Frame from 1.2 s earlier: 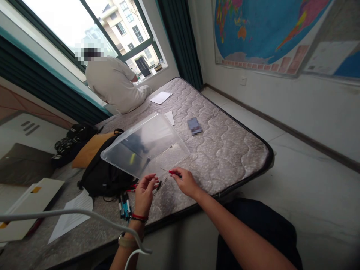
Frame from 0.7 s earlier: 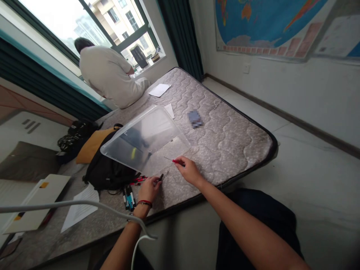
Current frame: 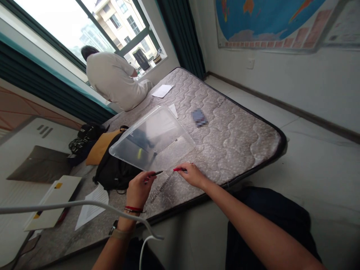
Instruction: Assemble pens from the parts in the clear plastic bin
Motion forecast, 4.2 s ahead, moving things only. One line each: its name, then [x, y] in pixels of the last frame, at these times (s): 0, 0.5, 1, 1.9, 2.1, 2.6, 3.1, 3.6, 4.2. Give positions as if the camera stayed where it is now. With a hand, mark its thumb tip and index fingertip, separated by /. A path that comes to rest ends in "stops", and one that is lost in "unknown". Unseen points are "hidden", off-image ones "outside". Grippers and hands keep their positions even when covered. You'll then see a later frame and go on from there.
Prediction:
red pen barrel: [179, 170] [179, 170] [179, 171] [175, 173] [175, 175] [174, 177] [173, 174] [172, 178] [173, 179]
black pen grip section: [157, 173] [157, 171] [157, 171] [166, 173] [167, 175] [166, 176] [164, 175] [162, 179] [162, 181]
left hand: [156, 176]/[155, 174] [153, 174]/[155, 172] [154, 174]/[155, 172] [164, 176]/[165, 173] [163, 176]/[165, 175] [166, 177]/[167, 177] [164, 176]/[164, 176] [164, 180]/[163, 180] [163, 182]/[162, 181]
right hand: [179, 171]/[174, 170] [179, 172]/[174, 170] [179, 173]/[174, 171] [176, 172]/[175, 170] [175, 174]/[174, 175] [173, 175]/[175, 176] [175, 174]/[177, 176] [175, 174]/[177, 180] [172, 182]/[176, 184]

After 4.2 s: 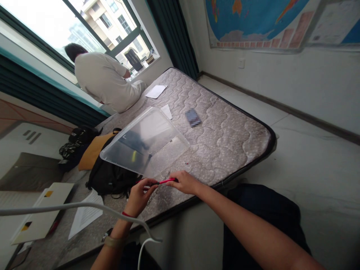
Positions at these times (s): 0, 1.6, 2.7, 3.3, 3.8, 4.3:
red pen barrel: [167, 181] [165, 188] [167, 185] [164, 189] [169, 190] [170, 194]
right hand: [166, 184]/[171, 186] [162, 186]/[171, 185] [165, 190]/[171, 186] [181, 170]/[183, 170] [174, 185]/[181, 182] [172, 190]/[177, 185]

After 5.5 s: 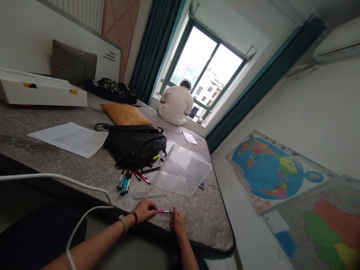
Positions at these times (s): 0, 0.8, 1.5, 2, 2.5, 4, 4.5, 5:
red pen barrel: [164, 211] [164, 211] [165, 210] [165, 211] [165, 210] [200, 199] stops
left hand: [157, 211]/[157, 210] [159, 206]/[155, 213] [159, 205]/[156, 211] [159, 205]/[157, 211] [159, 205]/[158, 210] [183, 179]/[182, 178] [181, 185]/[179, 185] [182, 189]/[181, 190]
right hand: [175, 205]/[172, 220] [175, 208]/[171, 216] [174, 209]/[171, 217] [175, 206]/[171, 217] [174, 208]/[171, 218] [207, 203]/[204, 203] [207, 203]/[203, 202] [204, 202]/[200, 201]

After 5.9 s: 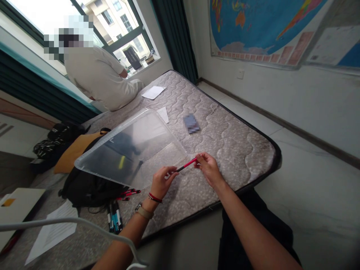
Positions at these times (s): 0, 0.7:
black pen grip section: [181, 169] [184, 179]
small metal pen tip: [176, 172] [181, 183]
left hand: [178, 174]/[177, 170] [186, 184]/[182, 180]
right hand: [197, 156]/[197, 159] [183, 172]/[183, 169]

